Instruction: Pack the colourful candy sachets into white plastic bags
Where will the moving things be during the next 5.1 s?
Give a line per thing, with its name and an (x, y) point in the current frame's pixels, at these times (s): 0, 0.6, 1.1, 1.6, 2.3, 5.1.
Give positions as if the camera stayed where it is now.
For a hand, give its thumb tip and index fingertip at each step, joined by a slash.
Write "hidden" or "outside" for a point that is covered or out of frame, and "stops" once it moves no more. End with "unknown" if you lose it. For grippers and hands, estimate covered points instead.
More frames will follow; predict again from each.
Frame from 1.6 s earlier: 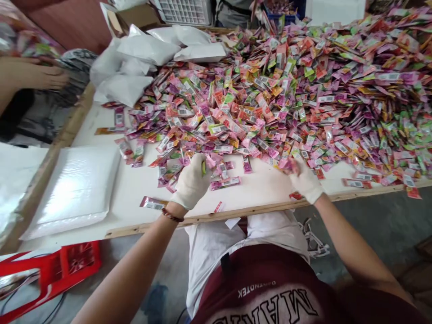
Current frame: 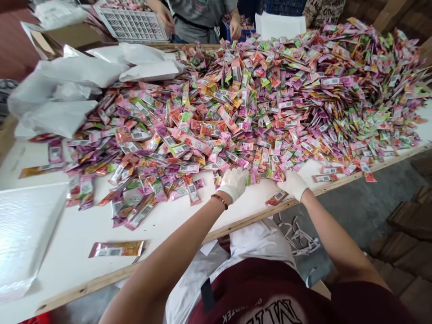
bunch of colourful candy sachets: (275, 174) (249, 189) (248, 184) (274, 163) (262, 180) (195, 224)
left hand: (242, 182)/(247, 176) (219, 211)/(219, 204) (238, 194)/(235, 190) (225, 190)/(229, 177) (240, 199)/(246, 198) (153, 214)/(160, 208)
right hand: (279, 184)/(279, 181) (253, 188)/(256, 185) (256, 184)/(258, 177) (271, 169)/(269, 165) (271, 187)/(265, 178) (199, 219)/(205, 222)

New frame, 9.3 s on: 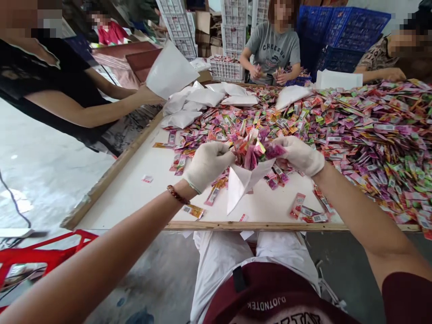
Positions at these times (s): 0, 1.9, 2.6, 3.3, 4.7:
white padded plastic bag: (244, 183) (264, 212) (265, 207) (263, 212) (217, 89)
left hand: (235, 156)/(227, 165) (242, 255)/(241, 271) (245, 242)/(247, 250) (237, 242)/(246, 236) (250, 145)/(245, 136)

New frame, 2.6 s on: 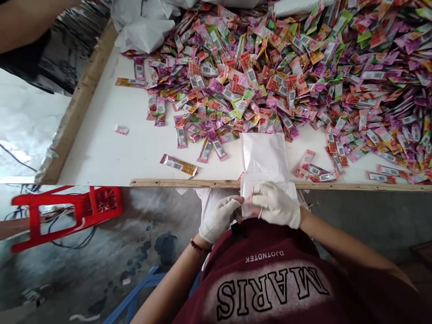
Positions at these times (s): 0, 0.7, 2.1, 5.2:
white padded plastic bag: (265, 167) (260, 171) outside (190, 13)
left hand: (243, 202)/(244, 208) (234, 202)/(243, 196) (250, 70)/(242, 58) unknown
right hand: (249, 206)/(247, 200) (302, 202)/(286, 195) (273, 154)/(278, 124) (290, 123)/(290, 104)

